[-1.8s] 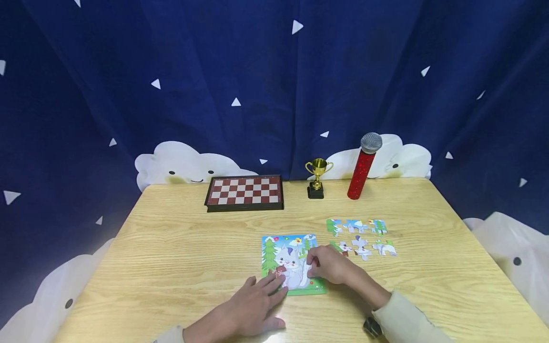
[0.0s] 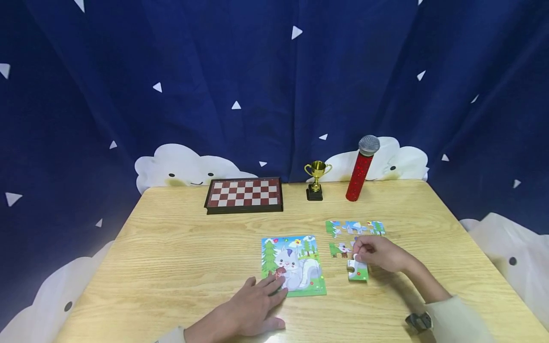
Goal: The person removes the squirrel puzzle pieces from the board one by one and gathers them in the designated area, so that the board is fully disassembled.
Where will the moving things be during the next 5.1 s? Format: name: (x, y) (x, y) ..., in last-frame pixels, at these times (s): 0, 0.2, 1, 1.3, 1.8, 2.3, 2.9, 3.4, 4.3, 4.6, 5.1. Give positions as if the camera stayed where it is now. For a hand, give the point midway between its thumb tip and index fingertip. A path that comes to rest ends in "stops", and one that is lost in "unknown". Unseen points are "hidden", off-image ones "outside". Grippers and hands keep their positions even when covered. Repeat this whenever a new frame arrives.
puzzle corner piece with grass and squirrel tail: (358, 272) (369, 271) (394, 276) stops
puzzle piece with gray squirrel body: (294, 281) (294, 281) (294, 281) (294, 281) (294, 281) (294, 281) (292, 282) (293, 282) (308, 277) (327, 269) (357, 269)
right hand: (358, 255) (369, 255) (392, 263) (393, 260) (357, 257) (309, 266) (300, 276) (300, 274) (316, 266) (334, 260) (362, 258)

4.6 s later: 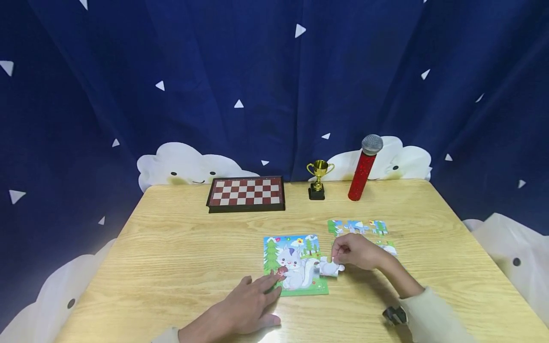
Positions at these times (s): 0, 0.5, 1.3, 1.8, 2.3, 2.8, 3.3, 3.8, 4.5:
puzzle piece with gray squirrel body: (329, 269) (360, 269) (371, 276) stops
puzzle corner piece with tree trunk and acorn: (275, 276) (275, 276) (275, 276) (275, 276) (275, 276) (275, 276) (274, 278) (275, 278) (307, 265)
right hand: (337, 260) (365, 258) (376, 265) (353, 261) (308, 262) (282, 268) (279, 271) (281, 266) (310, 251)

